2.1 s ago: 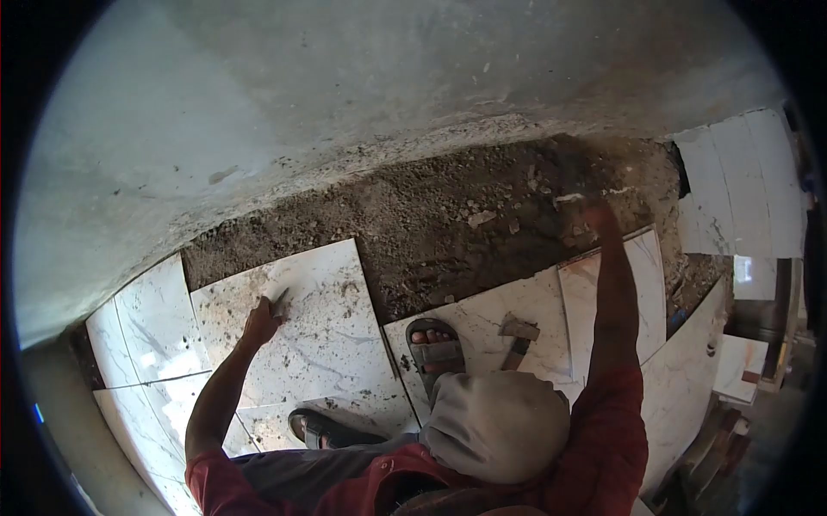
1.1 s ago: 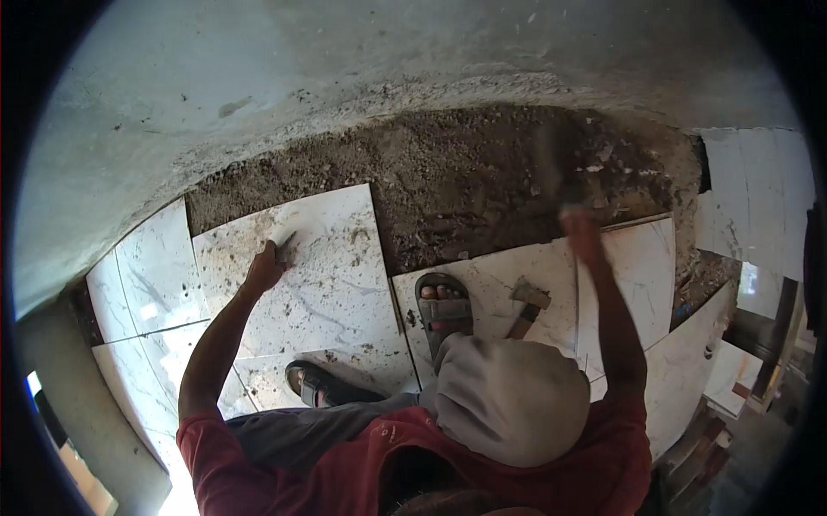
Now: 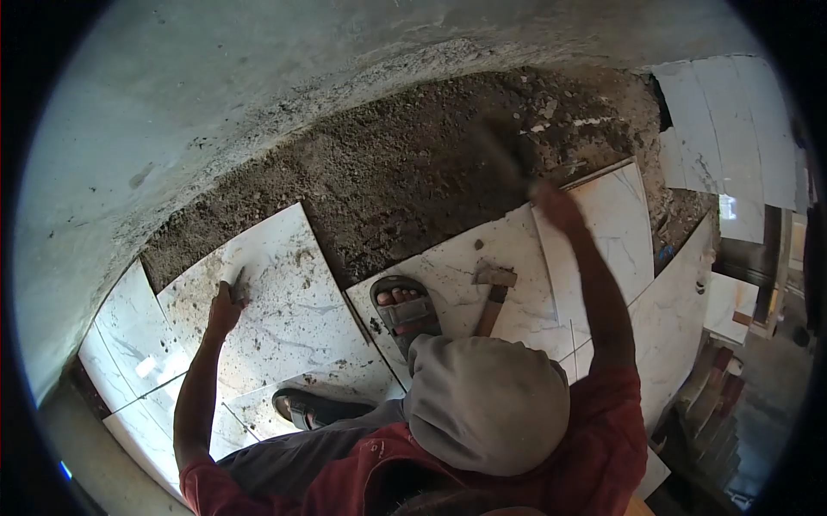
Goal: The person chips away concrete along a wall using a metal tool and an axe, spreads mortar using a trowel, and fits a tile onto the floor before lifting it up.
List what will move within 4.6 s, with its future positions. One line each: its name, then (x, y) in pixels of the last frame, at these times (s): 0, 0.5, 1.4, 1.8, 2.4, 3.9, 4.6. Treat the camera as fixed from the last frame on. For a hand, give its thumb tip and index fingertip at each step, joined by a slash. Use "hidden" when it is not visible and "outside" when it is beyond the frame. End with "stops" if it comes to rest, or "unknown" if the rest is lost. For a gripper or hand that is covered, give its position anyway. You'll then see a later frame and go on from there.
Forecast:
pointed mortar trowel: (512, 164) (546, 166) (423, 151) (509, 113) (486, 147) (138, 295) (192, 265)
thin metal chisel: (236, 284) (236, 282) (237, 284) (236, 300) (245, 340) (263, 360) (262, 366)
left hand: (246, 302)/(231, 290) (244, 300)/(230, 289) (248, 304)/(230, 289) (246, 317)/(232, 307) (251, 349)/(249, 348) (269, 372)/(267, 369) (270, 378)/(272, 376)
right hand: (536, 200)/(538, 190) (575, 188)/(577, 183) (467, 168)/(469, 155) (537, 136)/(540, 132) (520, 184)/(521, 169) (180, 278)/(188, 266) (254, 273)/(255, 250)

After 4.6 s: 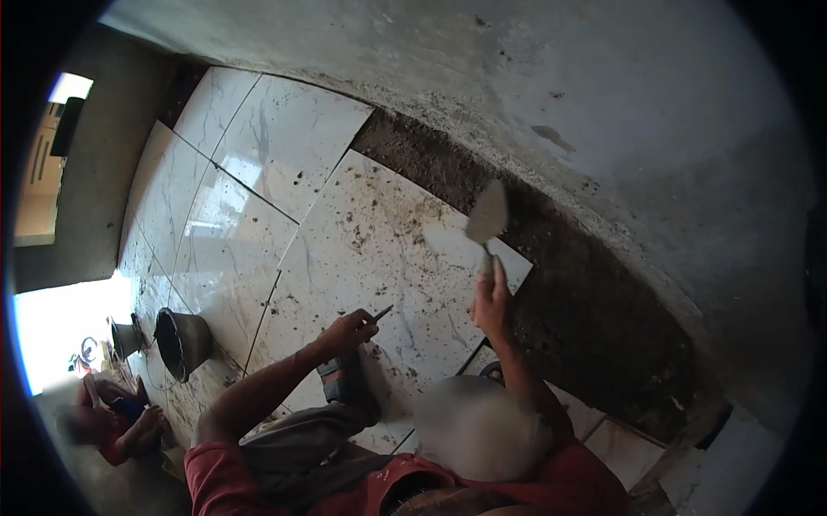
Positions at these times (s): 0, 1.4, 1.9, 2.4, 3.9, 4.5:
pointed mortar trowel: (487, 230) (567, 294) (640, 335) (661, 399) (623, 450) (623, 450)
thin metal chisel: (379, 316) (406, 302) (410, 301) (411, 298) (586, 353) (578, 428)
left hand: (375, 332)/(372, 328) (398, 315)/(392, 315) (400, 311)/(395, 311) (404, 308)/(398, 307) (414, 349)/(414, 342) (297, 295)/(290, 287)
right hand: (476, 273)/(486, 257) (560, 340)/(571, 321) (633, 371)/(645, 356) (652, 414)/(656, 406) (577, 367)/(583, 362) (541, 380)/(549, 367)

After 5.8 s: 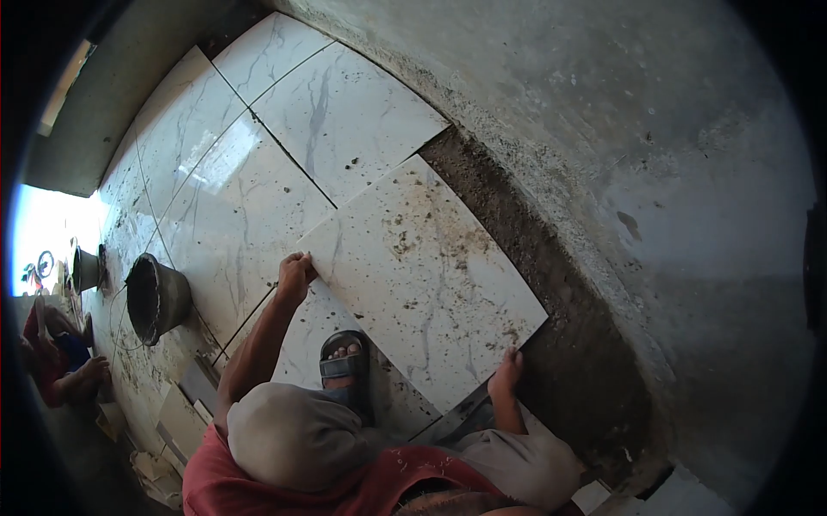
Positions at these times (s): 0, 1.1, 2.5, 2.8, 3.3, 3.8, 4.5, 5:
large white marble-patterned tile: (424, 277) (428, 268) (434, 273) (431, 274) (430, 270) (440, 266) stops
left hand: (308, 253)/(314, 256) (316, 262)/(319, 264) (320, 253)/(322, 256) (321, 254)/(323, 258) (321, 255)/(322, 257) (336, 268)/(332, 238) (350, 289)/(350, 252) (350, 287)/(350, 247)
right hand: (514, 347)/(507, 346) (521, 345)/(520, 337) (521, 350)/(517, 343) (517, 351)/(515, 344) (517, 342)/(516, 338) (514, 340)/(513, 348) (452, 333)/(477, 315) (424, 315)/(449, 288)

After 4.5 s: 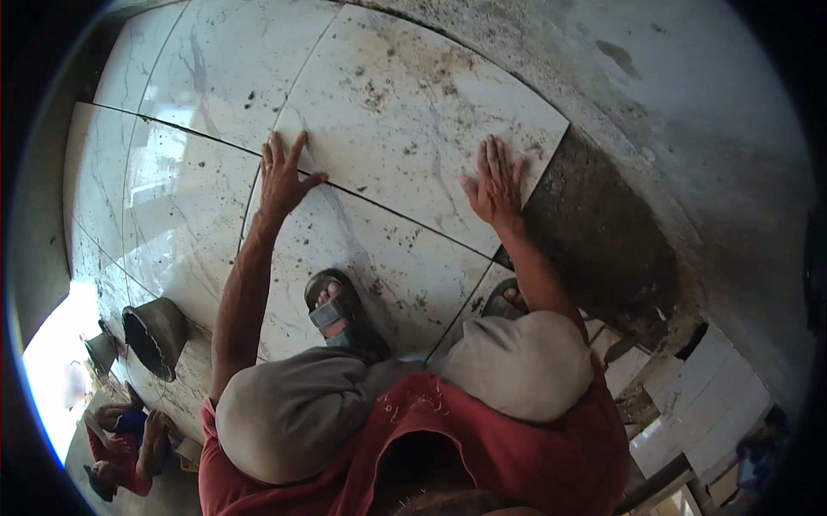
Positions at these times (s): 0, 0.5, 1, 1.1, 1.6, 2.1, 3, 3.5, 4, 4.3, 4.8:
large white marble-patterned tile: (420, 126) (420, 126) (420, 126) (420, 126) (420, 126) (420, 126) (420, 126) (420, 126) (416, 118) (419, 119) (398, 153)
right hand: (466, 178)/(486, 144) (423, 167)/(438, 123) (255, 17)/outside (322, 64)/(333, 28) (349, 57)/(359, 26) (506, 225)/(522, 217) (468, 119)/(503, 101) (480, 240)/(510, 235) (506, 223)/(507, 226) (521, 221)/(517, 223) (531, 258)/(525, 257)

